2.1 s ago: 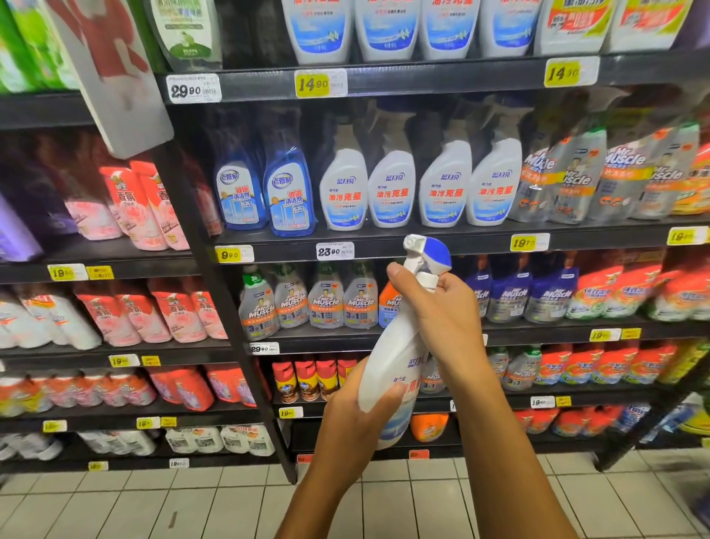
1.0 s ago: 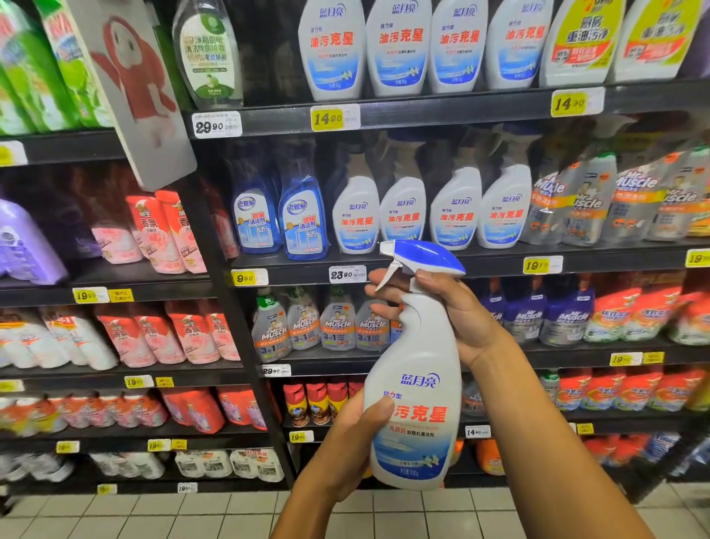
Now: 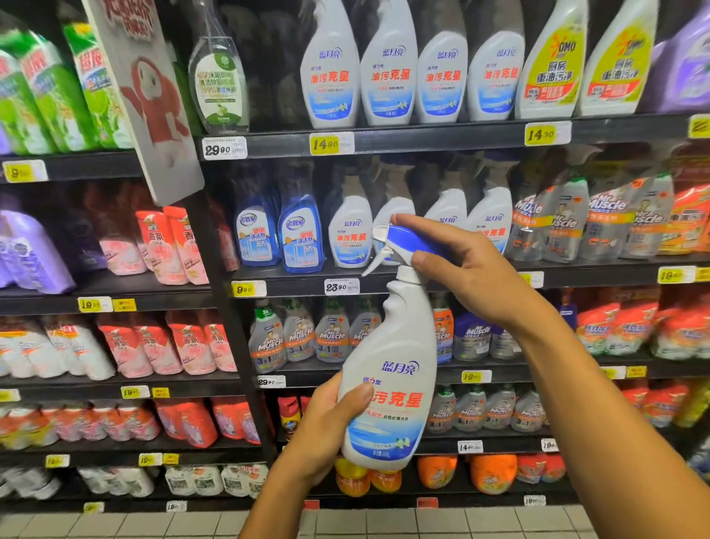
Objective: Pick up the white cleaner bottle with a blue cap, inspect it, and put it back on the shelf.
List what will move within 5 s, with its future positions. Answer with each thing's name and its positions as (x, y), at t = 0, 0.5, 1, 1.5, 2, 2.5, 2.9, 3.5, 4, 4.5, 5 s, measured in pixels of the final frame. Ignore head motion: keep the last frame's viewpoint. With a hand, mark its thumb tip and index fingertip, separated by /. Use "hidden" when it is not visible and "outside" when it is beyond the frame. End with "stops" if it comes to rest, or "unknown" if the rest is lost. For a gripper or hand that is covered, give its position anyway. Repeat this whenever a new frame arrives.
white spray bottle with blue cap: (392, 361) (390, 366) (401, 356) (391, 329) (387, 322) (382, 323) (390, 312) (396, 270) (387, 275) (381, 294) (392, 287)
left hand: (380, 384)/(388, 371) (376, 386)/(386, 370) (386, 364)/(411, 367) (397, 350)/(431, 363) (355, 334)/(413, 334) (355, 335)/(405, 332) (351, 309)/(417, 308) (366, 247)/(416, 246) (361, 256)/(409, 255) (378, 314)/(399, 300) (379, 335)/(348, 262)
right hand: (412, 257)/(395, 219) (424, 247)/(413, 222) (391, 262)/(373, 280) (378, 243)/(392, 227) (371, 256)/(409, 209) (375, 261)/(406, 213) (390, 253)/(407, 216) (380, 244)/(386, 255) (379, 226)/(371, 216) (387, 236)/(386, 198) (409, 270)/(404, 261)

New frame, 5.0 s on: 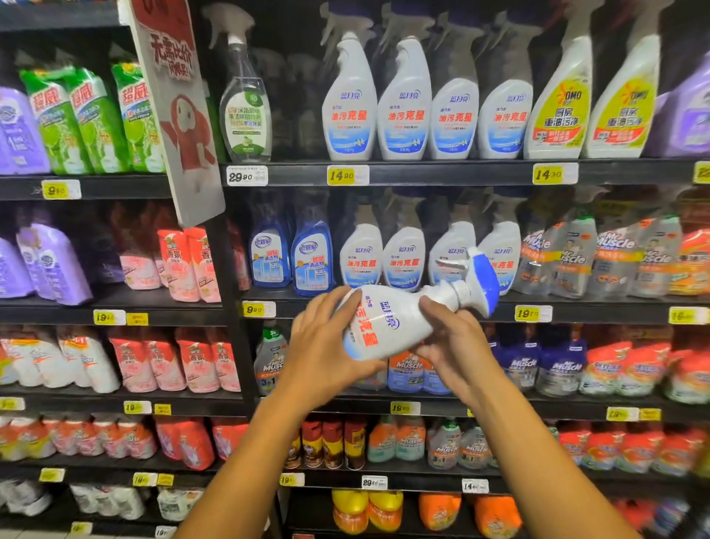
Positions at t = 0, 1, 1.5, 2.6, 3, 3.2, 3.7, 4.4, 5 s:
white spray bottle with blue cap: (402, 316) (410, 361) (404, 342) (382, 318) (373, 323) (376, 304) (407, 274) (430, 277) (398, 297)
left hand: (387, 363)/(360, 289) (402, 391)/(402, 364) (392, 340)/(384, 304) (373, 373)/(381, 328) (370, 323)/(368, 279) (355, 328)/(365, 283) (432, 316)/(404, 282) (455, 309)/(426, 285) (373, 312)/(382, 303)
right hand: (418, 300)/(413, 290) (410, 287)/(399, 298) (407, 283)/(400, 268) (380, 340)/(373, 303) (384, 333)/(365, 291) (379, 320)/(367, 287) (422, 249)/(402, 242) (442, 246)/(413, 244) (408, 265)/(417, 250)

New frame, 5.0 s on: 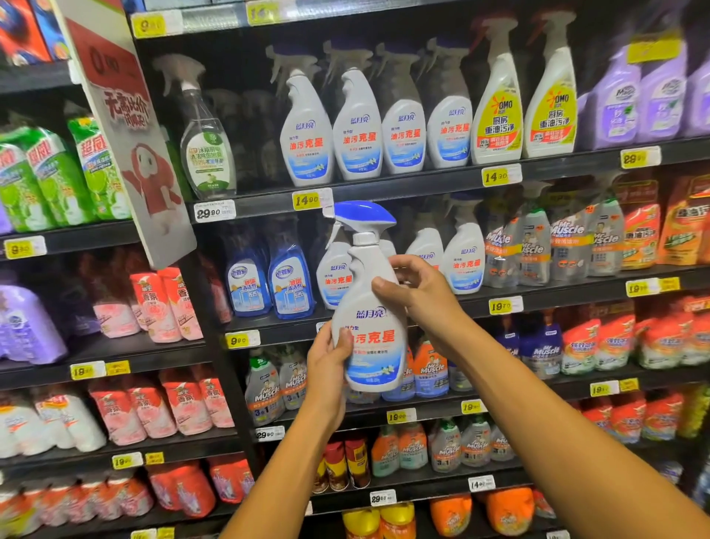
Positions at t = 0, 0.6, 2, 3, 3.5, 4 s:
white spray bottle with blue cap: (371, 309) (360, 331) (405, 399) (394, 386) (353, 357) (330, 302)
left hand: (350, 327)/(358, 317) (360, 336)/(382, 337) (389, 438)/(385, 412) (403, 460)/(384, 403) (341, 395)/(341, 374) (310, 336)/(322, 322)
right hand: (374, 278)/(381, 263) (371, 292)/(363, 268) (423, 343)/(401, 340) (409, 352)/(374, 379) (368, 330)/(360, 330) (345, 319)/(346, 275)

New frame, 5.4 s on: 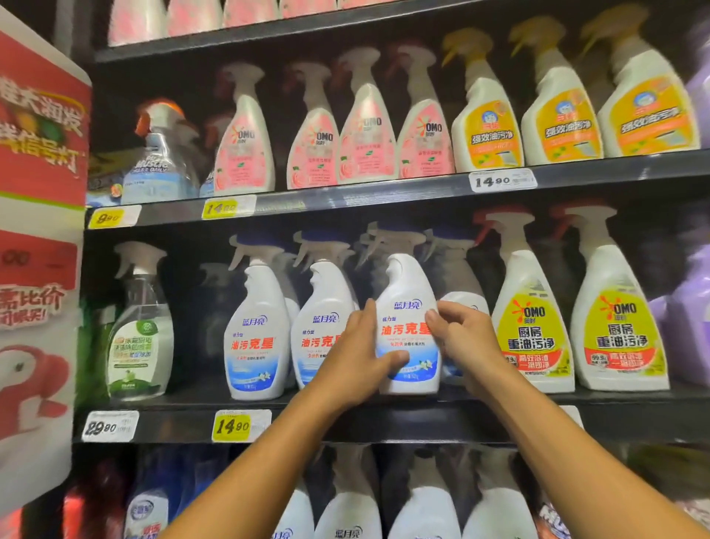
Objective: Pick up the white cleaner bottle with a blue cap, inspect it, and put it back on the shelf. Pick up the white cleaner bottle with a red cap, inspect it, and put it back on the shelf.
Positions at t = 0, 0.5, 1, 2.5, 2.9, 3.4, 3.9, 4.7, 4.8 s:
white spray bottle with blue cap: (406, 320) (400, 322) (395, 322) (393, 339) stops
white OMO spray bottle with red cap: (528, 317) (528, 317) (528, 317) (529, 320) (530, 355) outside outside hidden hidden
left hand: (408, 352)/(387, 308) (399, 360)/(382, 302) (394, 361)/(377, 306) (516, 359)/(503, 339) (514, 414)/(519, 392) outside unknown
right hand: (427, 310)/(421, 309) (415, 317)/(418, 306) (412, 318)/(413, 304) (529, 278)/(527, 287) (524, 304)/(521, 313) (427, 460)/(393, 469) outside outside unknown

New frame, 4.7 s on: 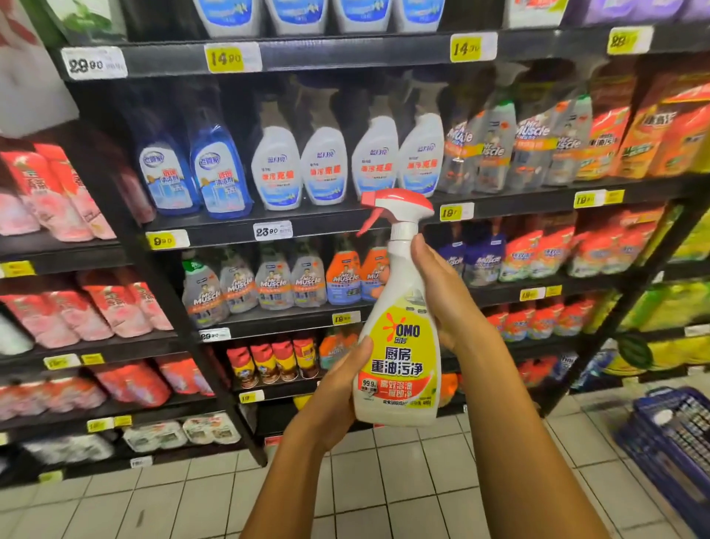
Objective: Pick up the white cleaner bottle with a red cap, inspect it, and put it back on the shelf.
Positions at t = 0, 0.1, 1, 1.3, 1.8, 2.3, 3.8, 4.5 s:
white OMO spray bottle with red cap: (399, 322) (412, 327) (446, 314) (444, 312) (421, 292) (405, 290) (371, 283) (365, 262)
left hand: (385, 344)/(398, 343) (406, 360)/(409, 350) (445, 346)/(430, 337) (424, 331)/(427, 328) (423, 332)/(415, 307) (402, 337)/(404, 317) (338, 325)/(352, 310) (340, 299)/(364, 290)
right hand: (409, 239)/(388, 247) (421, 243)/(397, 250) (456, 278)/(439, 259) (462, 272)/(443, 261) (428, 278)/(402, 277) (415, 279)/(389, 279) (377, 189)/(361, 191) (357, 174)/(353, 178)

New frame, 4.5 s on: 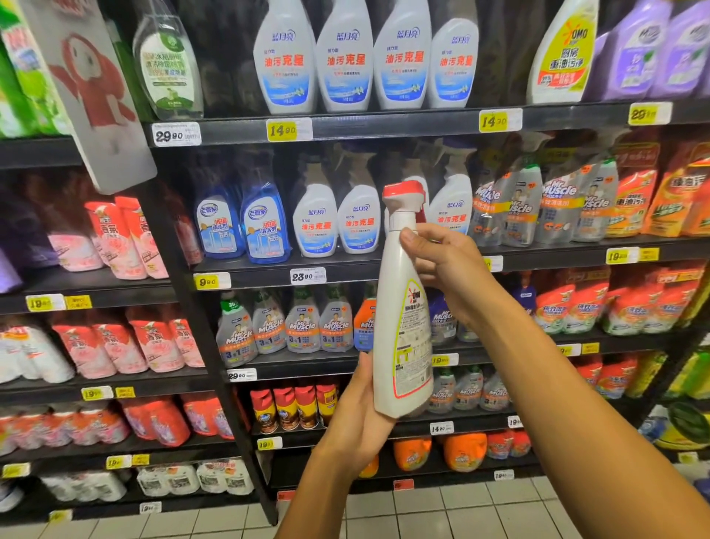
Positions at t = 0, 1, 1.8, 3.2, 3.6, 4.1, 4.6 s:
white OMO spray bottle with red cap: (403, 313) (400, 298) (392, 286) (399, 273) (415, 273) (402, 271) (384, 269)
left hand: (378, 348)/(399, 339) (360, 337)/(394, 323) (368, 328)/(385, 314) (403, 334)/(391, 307) (424, 354)/(402, 302) (396, 321)/(395, 302) (361, 302)/(383, 294)
right hand: (399, 233)/(394, 235) (400, 233)/(388, 220) (400, 219)/(388, 217) (411, 186)/(390, 207) (435, 193)/(396, 207) (393, 196)/(387, 205) (383, 220)/(376, 209)

